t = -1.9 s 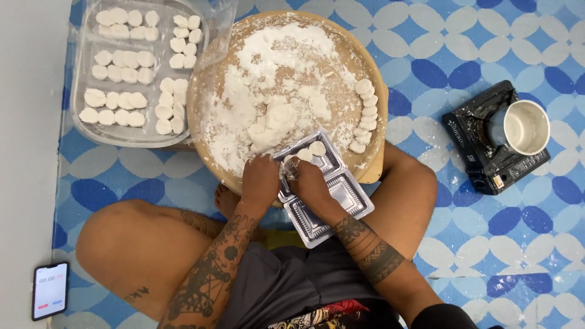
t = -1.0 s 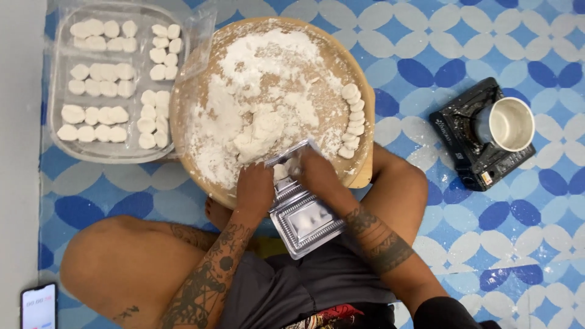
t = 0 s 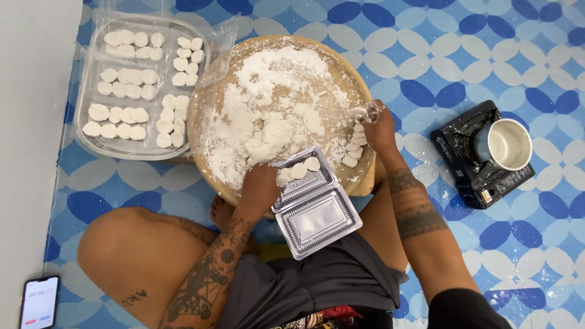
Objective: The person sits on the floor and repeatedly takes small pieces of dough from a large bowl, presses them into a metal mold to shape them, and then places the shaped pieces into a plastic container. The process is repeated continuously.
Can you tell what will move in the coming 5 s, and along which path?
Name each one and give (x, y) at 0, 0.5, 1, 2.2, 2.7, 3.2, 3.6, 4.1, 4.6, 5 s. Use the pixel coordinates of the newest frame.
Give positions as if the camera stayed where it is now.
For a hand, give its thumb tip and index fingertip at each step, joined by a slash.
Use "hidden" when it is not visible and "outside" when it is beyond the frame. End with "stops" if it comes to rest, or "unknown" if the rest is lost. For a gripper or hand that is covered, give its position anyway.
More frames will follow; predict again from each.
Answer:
white dough disc: (360, 113) (308, 168) (311, 169) (316, 176) (313, 181) (315, 174) stops
white dough disc: (322, 150) (302, 171) (295, 173) (287, 180) (301, 180) (297, 182) (304, 183) stops
white dough disc: (361, 118) (361, 118) (361, 118) (361, 118) (361, 118) (361, 118) (361, 118) (362, 118) (358, 118) (308, 174)
left hand: (277, 189)/(273, 181) (301, 182)/(297, 165) (289, 188)/(281, 170) (289, 193)/(289, 170) (294, 192)/(294, 179) (296, 193)/(293, 183) (290, 203)/(293, 188) (292, 202)/(294, 188) (291, 200)/(293, 187) (294, 178)/(290, 176)
right hand: (361, 117)/(368, 108) (311, 173)/(308, 164) (315, 176)/(314, 169) (325, 188)/(325, 176) (306, 184)/(305, 175) (319, 182)/(322, 172) (316, 190)/(312, 180) (362, 130)/(371, 115) (358, 130)/(362, 118) (312, 181)/(315, 163)

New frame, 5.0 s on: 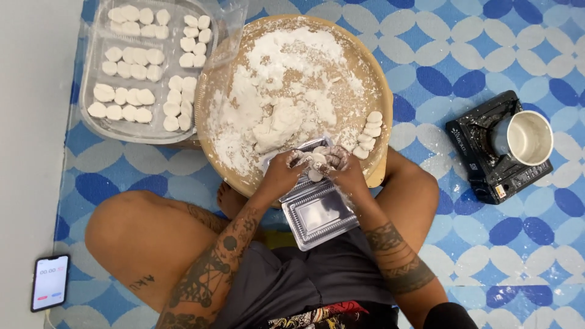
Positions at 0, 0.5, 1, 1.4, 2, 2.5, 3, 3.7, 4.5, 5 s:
white dough disc: (316, 161) (309, 157) (311, 158) (309, 160) (305, 162) (301, 178) stops
white dough disc: (374, 117) (374, 117) (374, 117) (374, 117) (374, 117) (374, 117) (374, 116) (372, 115) (325, 149) (300, 154)
left hand: (301, 164)/(297, 163) (300, 169)/(298, 167) (292, 165)/(290, 162) (298, 172)/(293, 164) (297, 168)/(287, 160) (292, 186)/(290, 181) (289, 185)/(289, 180) (293, 180)/(292, 170) (310, 163)/(308, 148) (300, 168)/(294, 147)
right hand: (319, 168)/(324, 150) (318, 166)/(319, 153) (317, 164)/(317, 154) (316, 162)/(313, 161) (310, 166)/(313, 155) (322, 162)/(325, 148) (375, 123)/(381, 114) (374, 126)/(380, 111) (330, 155)/(331, 152) (312, 155)/(314, 143)

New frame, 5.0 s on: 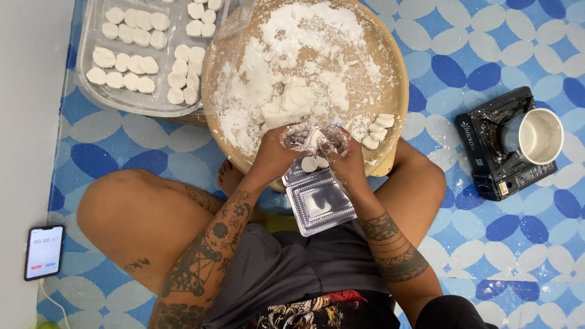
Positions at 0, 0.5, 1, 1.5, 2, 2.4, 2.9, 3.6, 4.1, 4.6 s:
white dough disc: (314, 139) (312, 143) (332, 141) (297, 166) stops
left hand: (313, 154)/(307, 132) (305, 153)/(303, 140) (292, 146)/(288, 135) (290, 142)/(286, 132) (281, 137)/(279, 127) (310, 152)/(303, 136) (309, 151)/(302, 129) (279, 158)/(277, 141) (277, 144)/(277, 146) (285, 154)/(281, 139)
right hand: (326, 142)/(328, 129) (315, 159)/(313, 138) (337, 146)/(334, 139) (306, 171)/(302, 153) (309, 158)/(310, 162) (327, 147)/(329, 134) (387, 124)/(392, 114) (339, 142)/(351, 127) (343, 135)/(346, 119) (347, 130)/(343, 122)

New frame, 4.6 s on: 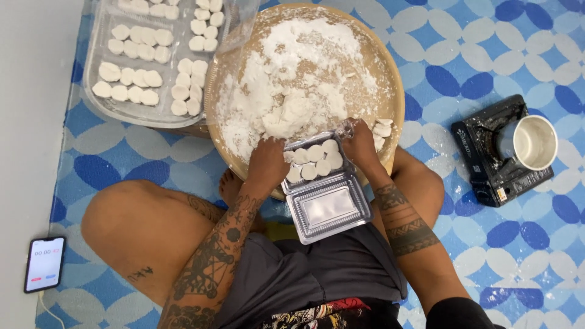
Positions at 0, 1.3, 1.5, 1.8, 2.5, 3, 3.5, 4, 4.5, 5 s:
clear plastic clamshell container: (321, 184) (308, 147) (305, 138) (270, 108) (217, 72) (203, 82) stops
white dough disc: hidden hidden hidden hidden hidden hidden (386, 122) (386, 122) (384, 126) (369, 130)
left hand: (285, 163)/(282, 148) (268, 140)/(273, 133) (266, 138)/(267, 128) (224, 103)/(210, 98) (174, 87)/(163, 93) (193, 111)/(165, 117) (191, 112)/(164, 128) (296, 147)/(294, 122) (293, 150)/(301, 139) (337, 149)/(332, 134)
right hand: (346, 138)/(342, 131) (334, 134)/(336, 124) (335, 147)/(337, 116) (298, 124)/(290, 92) (235, 42)/(219, 20) (240, 63)/(234, 49) (292, 111)/(296, 96) (341, 158)/(348, 137) (381, 139)/(390, 123) (373, 138)/(380, 125)

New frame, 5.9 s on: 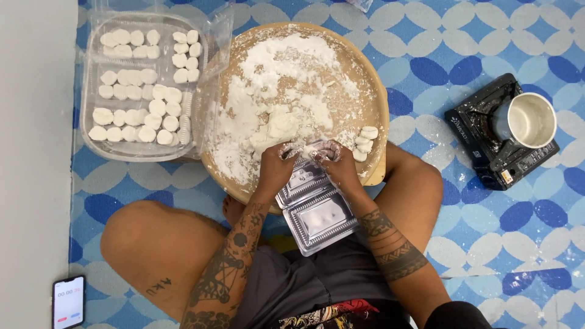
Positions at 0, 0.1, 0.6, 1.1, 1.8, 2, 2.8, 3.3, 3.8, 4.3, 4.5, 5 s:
left hand: (299, 157)/(300, 151) (300, 159)/(298, 154) (305, 171)/(301, 160) (304, 167)/(300, 154) (308, 162)/(303, 161) (311, 161)/(302, 158) (313, 179)/(308, 166) (312, 184)/(312, 165) stops
right hand: (314, 156)/(315, 144) (314, 155)/(316, 146) (311, 168)/(314, 151) (323, 160)/(322, 153) (310, 167)/(316, 145) (320, 160)/(325, 146) (328, 165)/(326, 151) (370, 142)/(374, 128) (373, 130)/(373, 123) (370, 141)/(373, 130) (367, 148)/(370, 129) (363, 147)/(364, 130)

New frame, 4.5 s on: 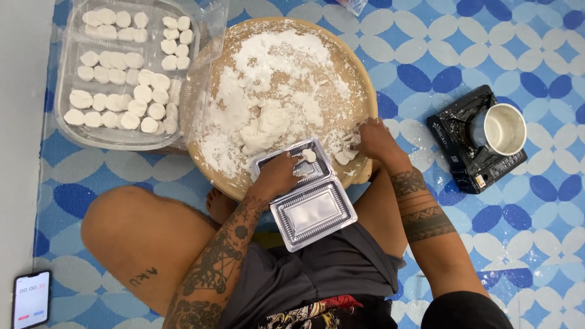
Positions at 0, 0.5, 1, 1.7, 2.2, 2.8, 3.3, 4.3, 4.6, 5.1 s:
white dough disc: (354, 136) (351, 138) (344, 136) (307, 149) (305, 142) (303, 148) (303, 140) (295, 150) hidden hidden
white dough disc: hidden hidden hidden (358, 142) (358, 142) (358, 142) (358, 142) (358, 139) (331, 152) (303, 148)
left hand: (302, 179)/(302, 159) (302, 178)/(302, 159) (299, 172)/(295, 155) (302, 164)/(293, 150) (292, 152)/(288, 143) (300, 160)/(282, 153) (300, 151)/(288, 149) (299, 157)/(291, 146) (320, 161)/(314, 154) (299, 156)/(296, 155)
right hand: (356, 147)/(360, 130) (353, 147)/(354, 130) (343, 146)/(346, 131) (313, 160)/(311, 152) (317, 156)/(316, 144) (317, 165)/(321, 131) (315, 157)/(312, 131) (364, 144)/(365, 138) (335, 149)/(331, 149) (309, 155)/(301, 137)

